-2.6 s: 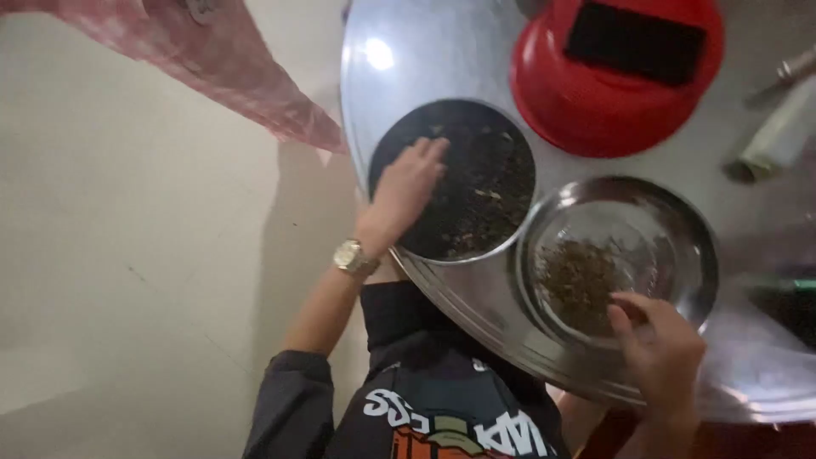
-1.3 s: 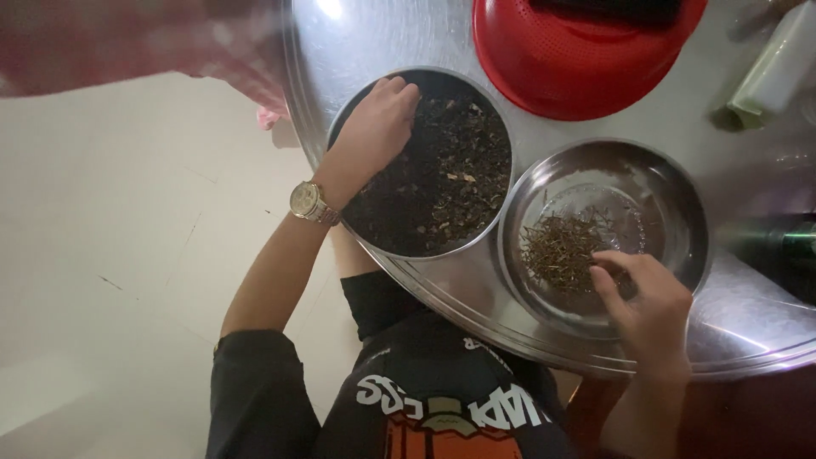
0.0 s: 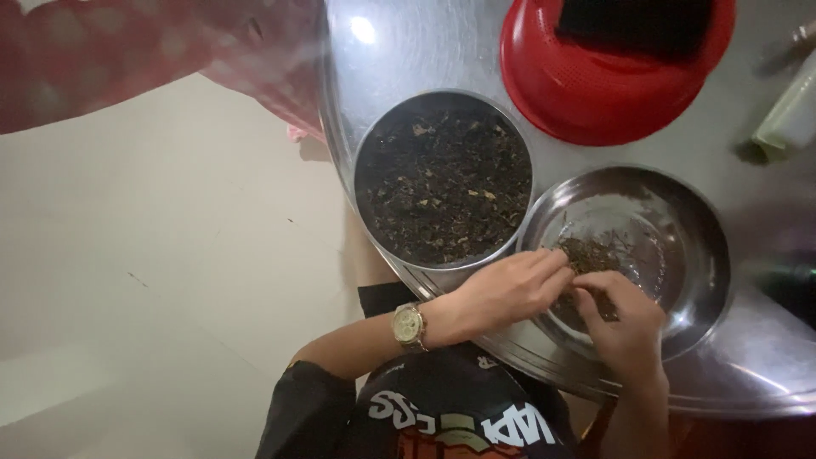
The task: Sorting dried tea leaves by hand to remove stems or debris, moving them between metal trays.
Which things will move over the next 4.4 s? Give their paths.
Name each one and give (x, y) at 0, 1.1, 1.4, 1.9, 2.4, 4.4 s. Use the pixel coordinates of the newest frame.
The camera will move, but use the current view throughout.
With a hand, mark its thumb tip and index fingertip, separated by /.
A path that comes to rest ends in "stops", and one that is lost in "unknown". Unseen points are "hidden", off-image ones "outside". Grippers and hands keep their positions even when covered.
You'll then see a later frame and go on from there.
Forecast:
left hand: (558, 277)/(561, 282) (426, 166)/(447, 165) (429, 154)/(439, 165) (427, 165)/(423, 171) (429, 162)/(425, 153) outside
right hand: (575, 290)/(572, 286) (595, 294)/(598, 286) (595, 292)/(596, 285) (589, 290)/(590, 283) (587, 292)/(590, 284) unknown

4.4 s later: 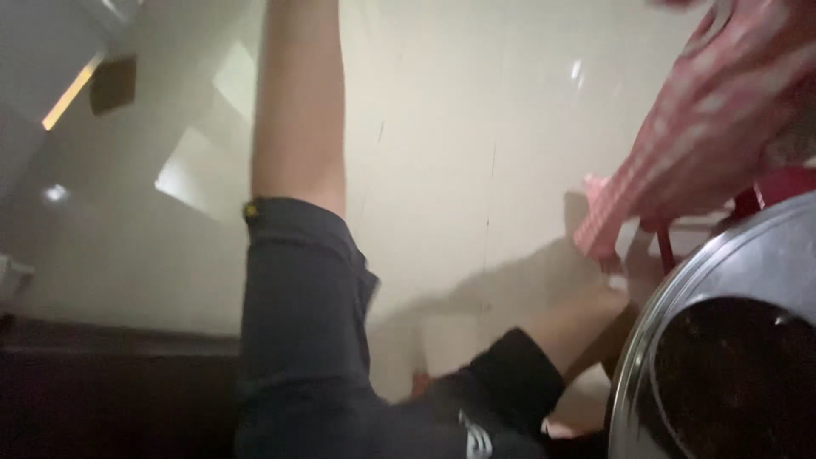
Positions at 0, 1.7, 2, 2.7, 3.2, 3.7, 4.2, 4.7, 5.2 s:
left hand: (452, 6)/(451, 16) (687, 366)/(728, 368) (741, 400)/(777, 402) (690, 415)/(701, 400) (719, 344)/(720, 342) (729, 352)/(735, 351) (737, 366)/(731, 365) (732, 353)/(760, 373) (725, 347)/(744, 375)

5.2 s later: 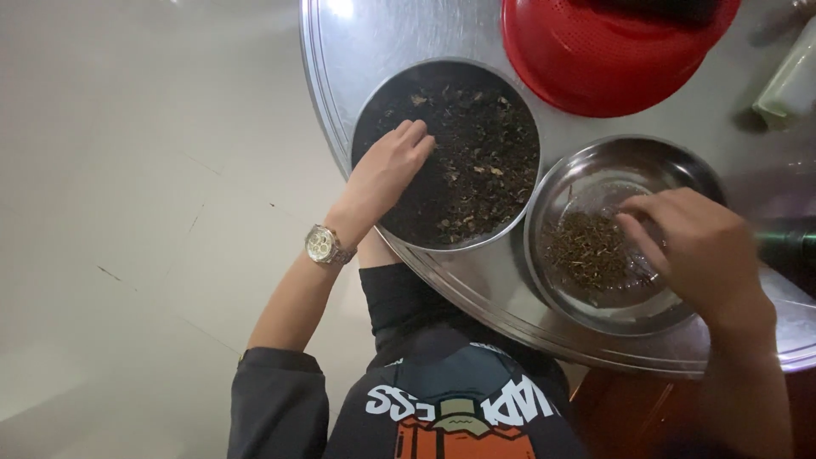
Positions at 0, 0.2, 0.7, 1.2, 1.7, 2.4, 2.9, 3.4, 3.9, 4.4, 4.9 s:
left hand: (395, 155)/(418, 160) (407, 152)/(417, 156) (408, 155)/(402, 154) (419, 170)/(423, 158) (423, 168)/(422, 167) (450, 178)/(447, 184) (559, 249)/(563, 244) (446, 173)/(442, 163) (442, 171)/(434, 169) (450, 169)/(445, 165) (446, 135)/(456, 122)
right hand: (621, 220)/(629, 211) (599, 215)/(607, 207) (468, 174)/(471, 166) (458, 160)/(459, 155) (468, 161)/(471, 158) (625, 233)/(628, 219) (573, 249)/(573, 244) (617, 242)/(621, 241) (605, 242)/(612, 242) (588, 237)/(595, 235) (589, 240)/(596, 236)

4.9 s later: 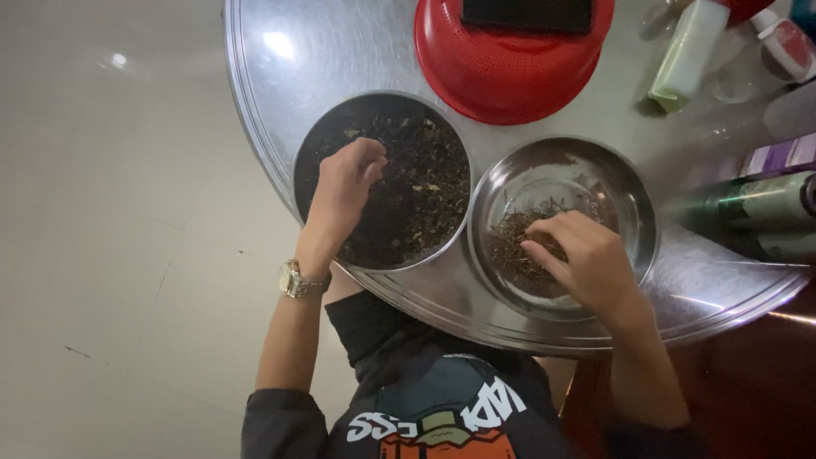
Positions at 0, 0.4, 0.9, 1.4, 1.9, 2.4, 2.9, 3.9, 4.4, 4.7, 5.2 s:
left hand: (378, 165)/(385, 152) (374, 167)/(383, 152) (382, 168)/(380, 161) (384, 163)/(388, 155) (374, 170)/(383, 153) (374, 175)/(373, 172) (464, 235)/(469, 235) (361, 221)/(363, 190) (367, 157)/(364, 142) (371, 146)/(374, 135) (373, 149)/(377, 137)
right hand: (524, 240)/(530, 236) (526, 238)/(532, 233) (528, 237)/(533, 234) (528, 239)/(533, 233) (527, 242)/(532, 237) (518, 240)/(524, 235) (502, 246)/(510, 238) (534, 250)/(537, 235) (531, 242)/(536, 237) stops

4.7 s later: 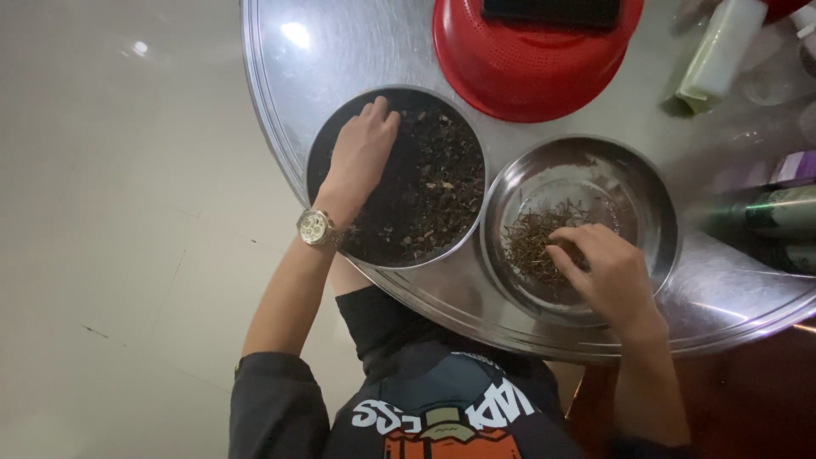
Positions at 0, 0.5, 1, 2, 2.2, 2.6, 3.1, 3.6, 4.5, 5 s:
thin dried tea stem: hidden hidden hidden hidden hidden hidden hidden hidden (503, 227) (568, 226)
left hand: (385, 140)/(388, 129) (387, 144)/(391, 132) (385, 150)/(383, 148) (409, 207)/(394, 194) (381, 217)/(365, 201) (373, 203)/(374, 200) (374, 200)/(380, 196) (380, 198)/(379, 196) (494, 242)/(504, 231) (558, 229)/(564, 228)
right hand: (547, 245)/(553, 239) (544, 244)/(550, 239) (541, 244)/(547, 239) (564, 253)/(560, 239) (560, 257)/(557, 245) (556, 243)/(552, 230) (556, 229)/(544, 189) (474, 269)/(462, 233) (498, 236)/(489, 220) (572, 231)/(566, 227)

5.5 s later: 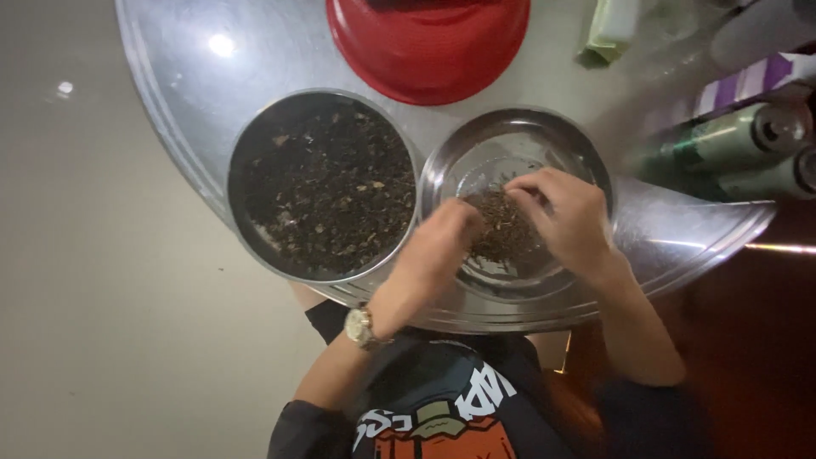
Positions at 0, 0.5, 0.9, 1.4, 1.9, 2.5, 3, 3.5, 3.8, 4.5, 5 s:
thin dried tea stem: hidden hidden hidden hidden hidden hidden hidden (299, 219) (295, 216) (519, 222) (516, 258)
left hand: (477, 227)/(480, 222) (322, 192)/(340, 175) (289, 162)/(302, 160) (280, 159)/(297, 151) (323, 185)/(320, 186) (302, 181)/(295, 190) (293, 223)/(290, 220) (298, 233)/(292, 227) (295, 232)/(288, 227) (319, 226)/(297, 225) (316, 219)/(301, 218)
right hand: (507, 186)/(508, 188) (516, 223)/(517, 212) (499, 225)/(500, 211) (496, 227)/(497, 211) (496, 227)/(497, 213) (483, 235)/(485, 219) (360, 209)/(354, 197) (313, 218)/(316, 210) (316, 217)/(314, 207) (523, 232)/(524, 221) (520, 272)/(521, 256)

